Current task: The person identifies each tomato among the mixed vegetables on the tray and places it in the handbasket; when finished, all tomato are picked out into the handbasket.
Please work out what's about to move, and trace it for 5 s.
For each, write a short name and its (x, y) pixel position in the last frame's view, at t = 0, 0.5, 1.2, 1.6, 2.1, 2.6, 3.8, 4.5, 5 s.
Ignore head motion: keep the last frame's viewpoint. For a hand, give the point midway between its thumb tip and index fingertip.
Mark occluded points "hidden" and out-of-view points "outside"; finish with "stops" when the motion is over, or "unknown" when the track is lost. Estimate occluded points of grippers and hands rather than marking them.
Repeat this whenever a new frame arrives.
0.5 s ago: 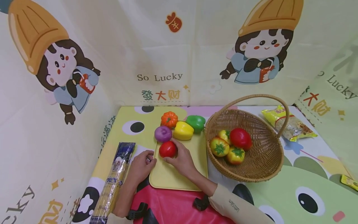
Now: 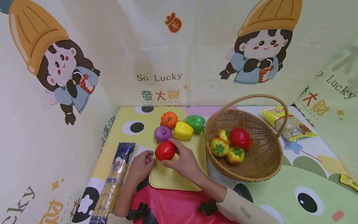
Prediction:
red tomato: (165, 152) (170, 160) (206, 160) (221, 153) (230, 137) (230, 126) (220, 124) (218, 127) (218, 128)
right hand: (164, 151) (169, 160) (207, 160) (223, 154) (232, 136) (231, 125) (220, 124) (219, 126) (218, 127)

